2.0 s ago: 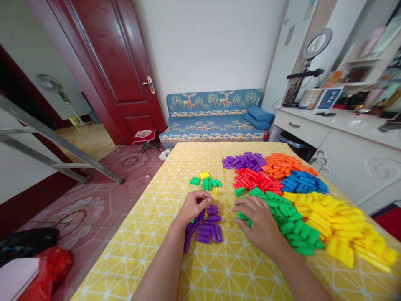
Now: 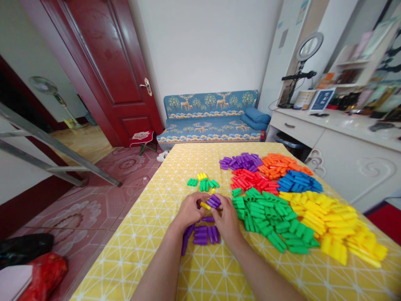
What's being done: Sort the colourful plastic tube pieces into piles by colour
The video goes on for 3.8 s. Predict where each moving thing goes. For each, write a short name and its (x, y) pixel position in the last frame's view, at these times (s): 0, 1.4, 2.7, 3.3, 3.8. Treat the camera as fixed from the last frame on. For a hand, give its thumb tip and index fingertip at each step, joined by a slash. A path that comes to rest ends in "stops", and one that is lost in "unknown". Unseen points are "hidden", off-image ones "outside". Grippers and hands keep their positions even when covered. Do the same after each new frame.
yellow tube piece: (205, 206) (199, 199) (196, 198) (196, 197) (193, 195)
left hand: (201, 210)/(211, 197) (208, 203)/(209, 197) (203, 198)/(205, 195) (203, 198)/(205, 195) (199, 197)/(201, 193)
right hand: (215, 209)/(214, 194) (216, 204)/(213, 202) (210, 211)/(207, 203) (210, 211)/(209, 206) (210, 211)/(209, 206)

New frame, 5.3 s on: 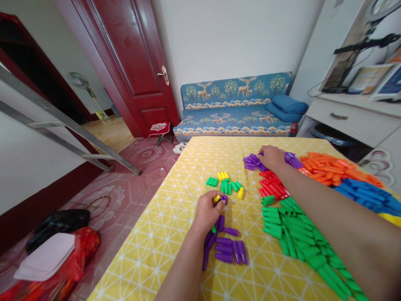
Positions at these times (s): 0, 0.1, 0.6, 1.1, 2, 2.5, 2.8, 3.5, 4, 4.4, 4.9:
yellow tube piece: (216, 199) (216, 199) (204, 215) (186, 238) hidden hidden hidden hidden hidden hidden hidden
small purple tube piece: (224, 199) (224, 199) (224, 201) (216, 178) stops
green tube block: hidden hidden hidden (206, 213) (218, 199) (229, 202) (229, 201) (231, 203) (230, 203) (231, 203) (287, 199)
purple tube block: (224, 250) (224, 250) (224, 250) (205, 260) (250, 265) stops
purple tube piece: (239, 252) (239, 252) (239, 252) (241, 256) (250, 253) stops
left hand: (223, 202)/(226, 198) (223, 202)/(227, 198) (222, 193)/(223, 189) (169, 176)/(186, 173) (215, 201)/(217, 193) (227, 205)/(222, 196) (227, 205)/(223, 193) (229, 207)/(226, 198) stops
right hand: (258, 155)/(261, 154) (257, 156)/(261, 156) (221, 182)/(220, 175) (192, 297)/(189, 262) (231, 204)/(231, 192) (226, 211)/(227, 192) (229, 209)/(228, 193) (231, 208)/(231, 196) (232, 207)/(231, 197) (233, 207)/(231, 197) (291, 190)/(286, 189)

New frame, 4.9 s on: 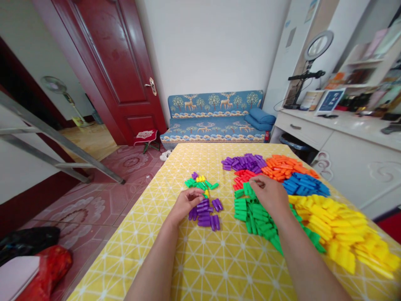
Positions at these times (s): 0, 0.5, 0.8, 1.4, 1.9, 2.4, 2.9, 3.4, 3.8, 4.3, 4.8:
green tube block: (249, 189) (254, 196) hidden hidden hidden hidden hidden hidden hidden hidden hidden
purple tube block: (202, 206) (202, 206) (202, 206) (204, 199) (203, 197) (204, 195) (208, 198) (209, 197) (208, 197) (208, 196) (209, 193)
purple tube piece: (217, 205) (217, 205) (217, 205) (213, 197) hidden hidden hidden hidden hidden hidden hidden
left hand: (206, 199)/(204, 193) (205, 198)/(204, 194) (206, 198)/(204, 193) (209, 211)/(210, 191) (207, 199)/(205, 185) (204, 195)/(203, 186) (208, 201)/(206, 190) (210, 203)/(208, 190) (210, 204)/(206, 194) (207, 197)/(206, 191) (205, 195)/(207, 189)
right hand: (253, 182)/(250, 182) (258, 188)/(256, 193) (246, 187)/(241, 185) (212, 206)/(211, 191) (209, 206)/(208, 192) (211, 205)/(208, 192) (210, 207)/(207, 191) (211, 203)/(209, 191) (209, 202)/(209, 190) (210, 201)/(208, 193) (213, 200)/(215, 194)

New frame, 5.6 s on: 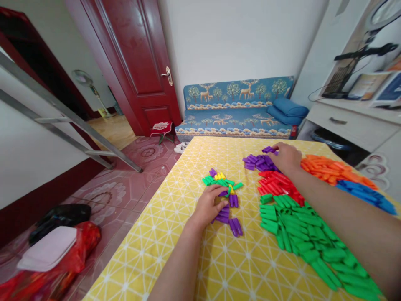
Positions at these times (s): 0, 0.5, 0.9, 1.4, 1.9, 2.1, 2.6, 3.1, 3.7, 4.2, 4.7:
purple tube block: (270, 150) (262, 155) hidden hidden hidden hidden hidden hidden hidden hidden hidden
purple tube block: (223, 216) (223, 216) (223, 216) (223, 216) (223, 216) (223, 216) (224, 211) (224, 235) stops
left hand: (228, 202)/(229, 189) (227, 202)/(230, 190) (223, 200)/(229, 195) (225, 194)/(225, 189) (228, 197)/(227, 192) (233, 208)/(231, 203) (235, 224)/(233, 207) (230, 206)/(230, 204) (228, 208)/(232, 203) (235, 209)/(235, 201) (228, 199)/(226, 197)
right hand: (270, 153)/(272, 150) (262, 157)/(265, 155) (229, 194)/(227, 186) (232, 209)/(235, 194) (234, 206)/(235, 193) (241, 204)/(240, 195) (235, 210)/(229, 194) (233, 210)/(228, 200) (234, 207)/(230, 200) (237, 203)/(235, 196) (233, 209)/(229, 198)

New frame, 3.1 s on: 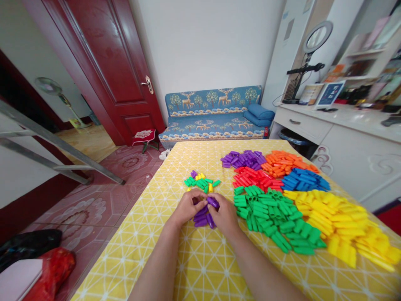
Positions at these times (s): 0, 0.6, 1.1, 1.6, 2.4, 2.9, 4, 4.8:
purple tube piece: (213, 202) (211, 200) (212, 197) (208, 199) (236, 153) (232, 155) hidden hidden
yellow tube piece: (211, 188) (211, 188) (211, 188) (211, 188) (211, 188) (211, 188) (207, 204) (209, 206)
green tube piece: (216, 182) (216, 182) (216, 182) (216, 182) (216, 182) (216, 182) (213, 191) (214, 198)
green tube piece: hidden hidden hidden hidden (205, 188) (205, 188) (202, 197) (202, 194)
left hand: (208, 201)/(209, 200) (207, 203)/(210, 199) (211, 203)/(212, 196) (205, 195)/(205, 194) (204, 198)/(206, 195) (204, 198)/(206, 195) (202, 201)/(207, 195) (202, 196)/(203, 194)
right hand: (211, 205)/(207, 197) (211, 201)/(208, 196) (213, 197)/(212, 192) (210, 204)/(207, 195) (237, 154)/(239, 152) (231, 156)/(232, 156) (215, 201)/(208, 192) (216, 200)/(214, 197)

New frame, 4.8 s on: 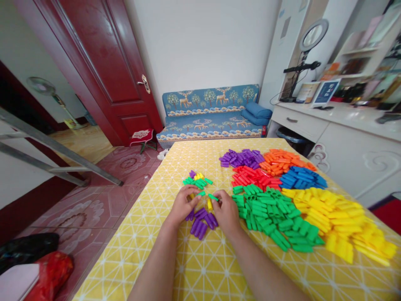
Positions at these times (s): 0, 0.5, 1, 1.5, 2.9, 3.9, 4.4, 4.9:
green tube piece: (213, 197) (209, 195) (212, 196) (212, 197) (244, 192) hidden hidden hidden
green tube piece: (201, 194) (206, 195) (208, 200) (208, 198) (242, 197) hidden hidden hidden
green tube piece: (200, 184) (200, 184) (200, 184) (200, 184) (200, 184) (201, 186) (201, 193) (199, 194)
green tube piece: (209, 181) (209, 181) (209, 181) (209, 181) (209, 181) (206, 184) (210, 193) (210, 192)
left hand: (201, 196)/(201, 194) (208, 197)/(209, 196) (208, 196)/(209, 201) (210, 198)/(210, 201) (210, 201)/(210, 200) (204, 201)/(207, 192) (202, 199)/(207, 193) (202, 197)/(205, 188)
right hand: (214, 200)/(212, 197) (210, 200)/(206, 189) (211, 197)/(209, 192) (213, 197)/(209, 192) (245, 193)/(240, 191) (206, 192)/(205, 186) (211, 194)/(209, 190) (210, 193)/(207, 186)

